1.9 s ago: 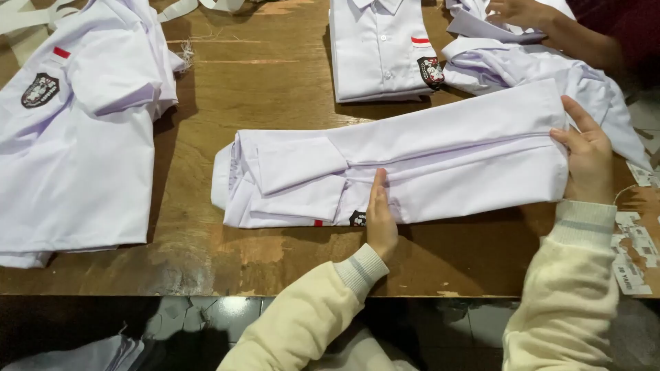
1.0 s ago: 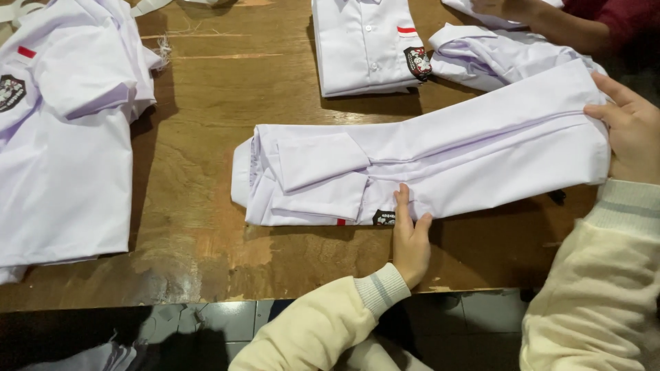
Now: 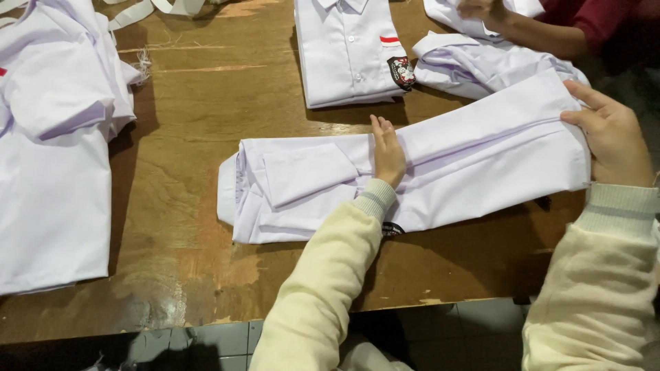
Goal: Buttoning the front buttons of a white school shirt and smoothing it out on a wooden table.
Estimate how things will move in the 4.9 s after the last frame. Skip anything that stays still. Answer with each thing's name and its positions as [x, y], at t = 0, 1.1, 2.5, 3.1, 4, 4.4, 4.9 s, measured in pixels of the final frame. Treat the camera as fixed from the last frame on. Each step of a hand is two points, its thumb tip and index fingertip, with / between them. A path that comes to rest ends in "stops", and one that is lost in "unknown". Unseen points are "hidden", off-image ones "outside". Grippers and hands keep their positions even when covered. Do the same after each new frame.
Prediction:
white school shirt: [408, 167] [317, 195] [313, 185] [318, 186] [315, 185] stops
left hand: [382, 122]/[370, 116] [239, 97]/[292, 105] [251, 165]/[232, 136] [244, 163]/[230, 138] [255, 145]/[234, 154] [244, 151]/[234, 152] [297, 168]/[291, 143]
right hand: [560, 115]/[566, 85] [292, 104]/[277, 71] [390, 238]/[388, 202] [359, 127]/[369, 136] [350, 146]/[356, 135] [335, 155]/[350, 136] [303, 163]/[312, 139]

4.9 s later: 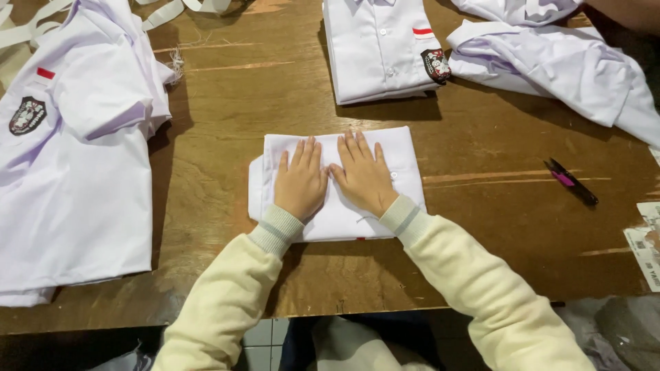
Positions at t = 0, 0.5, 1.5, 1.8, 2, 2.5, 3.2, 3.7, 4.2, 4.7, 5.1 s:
white school shirt: [338, 185] [334, 189] [334, 188] [333, 189] [336, 189] [333, 190] [335, 191] [336, 180] [370, 138] [366, 204] [372, 213]
left hand: [325, 169]/[318, 145] [317, 171]/[294, 147] [313, 200]/[302, 169] [304, 201]/[297, 170] [273, 183]/[284, 163] [304, 171]/[290, 146] [259, 169]/[267, 145] [317, 195]/[302, 179] [291, 143]/[329, 126] [331, 190]/[328, 178] [330, 213]/[296, 179]
right hand: [331, 165]/[339, 139] [352, 160]/[381, 135] [361, 210]/[384, 173] [365, 211]/[392, 173] [406, 183]/[410, 162] [360, 169]/[381, 145] [413, 163]/[423, 161] [391, 154]/[397, 150] [363, 191]/[350, 191] [415, 272]/[392, 248] [441, 303]/[416, 275]

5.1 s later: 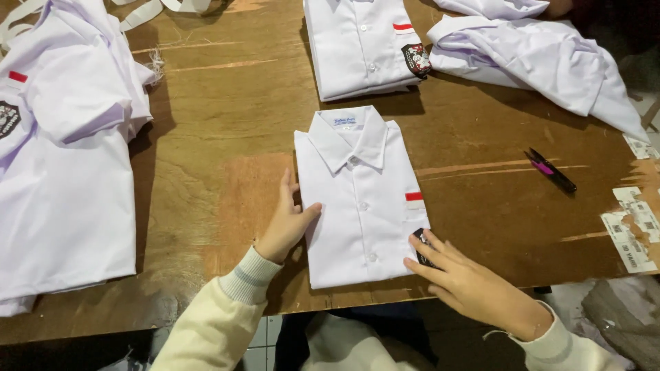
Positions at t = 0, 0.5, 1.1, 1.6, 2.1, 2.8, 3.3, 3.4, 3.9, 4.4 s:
left hand: [319, 203]/[284, 170] [301, 129]/[292, 130] [302, 129]/[299, 127] [345, 138]/[345, 132] [355, 113]/[347, 112] [357, 116]/[359, 106] [359, 117]/[355, 107] [356, 119]/[355, 108] [354, 119]/[361, 114] [330, 115]/[332, 112]
right hand: [430, 288]/[405, 261] [406, 125]/[410, 121] [391, 118]/[401, 126] [359, 140]/[360, 127] [361, 146]/[360, 129] [393, 120]/[392, 117] [391, 118]/[398, 124] [391, 117]/[398, 125] [362, 134]/[367, 114] [359, 144]/[362, 117]

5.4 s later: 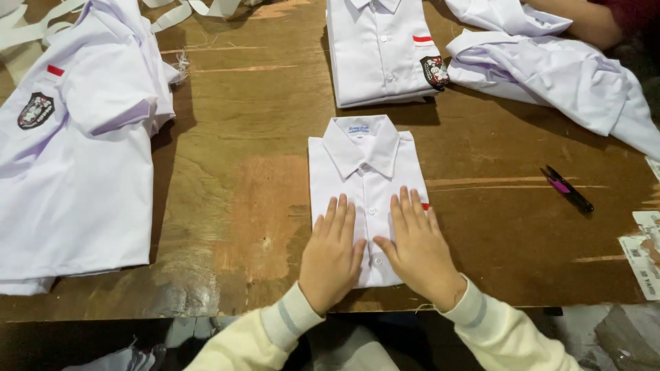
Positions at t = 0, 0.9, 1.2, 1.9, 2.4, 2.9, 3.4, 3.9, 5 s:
left hand: [363, 239]/[354, 204] [365, 187]/[364, 166] [371, 179]/[376, 154] [387, 178]/[392, 152] [390, 182]/[401, 156] [391, 182]/[401, 157] [408, 136]/[396, 128] [412, 131]/[400, 130] [320, 134]/[313, 139]
right hand: [374, 237]/[394, 197] [360, 256]/[373, 211] [346, 266]/[357, 222] [369, 252]/[385, 207] [384, 251]/[397, 209] [394, 268]/[403, 226] [382, 241]/[397, 202] [383, 244]/[394, 207] [337, 275]/[331, 239]

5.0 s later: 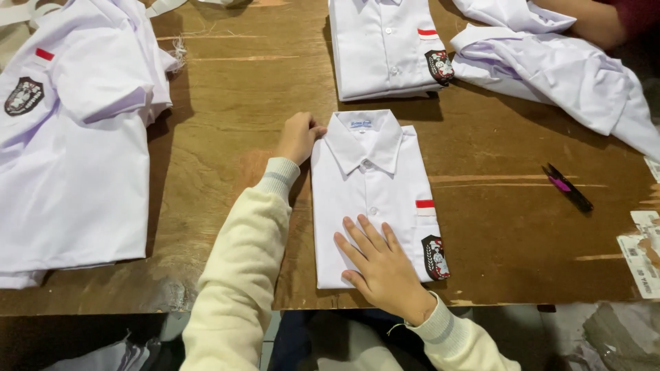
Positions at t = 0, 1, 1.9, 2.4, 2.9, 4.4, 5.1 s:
left hand: [322, 128]/[316, 132] [317, 133]/[313, 128] [331, 282]/[327, 274] [331, 283]/[320, 271] [317, 287]/[322, 283] [377, 154]/[373, 126] [372, 137]/[373, 119]
right hand: [341, 272]/[335, 235] [326, 276]/[320, 238] [336, 264]/[335, 228] [335, 262]/[334, 228] [336, 262]/[332, 230] [316, 276]/[321, 233] [376, 140]/[376, 119]

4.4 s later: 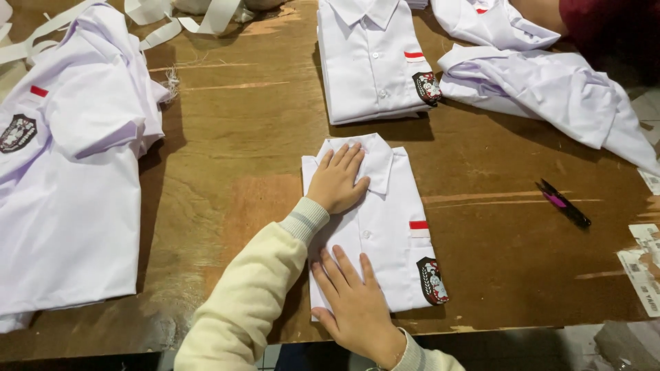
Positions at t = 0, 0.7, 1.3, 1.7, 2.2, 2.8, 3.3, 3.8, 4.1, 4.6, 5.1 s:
left hand: [368, 178]/[363, 150] [362, 161]/[363, 143] [353, 151]/[358, 128] [378, 212]/[375, 178] [370, 206]/[374, 177] [353, 268]/[339, 233] [317, 257]/[311, 230] [311, 256]/[304, 242] [313, 246]/[300, 243] [316, 244]/[309, 245] [315, 221]/[307, 217]
right hand: [309, 309]/[313, 264] [366, 164]/[366, 143] [381, 157]/[382, 131] [350, 275]/[363, 235] [352, 274]/[362, 232] [390, 257]/[409, 221] [408, 255]/[427, 217] [430, 250]/[436, 236] [422, 247]/[431, 241] [427, 232]/[433, 223] [419, 223]/[409, 204]

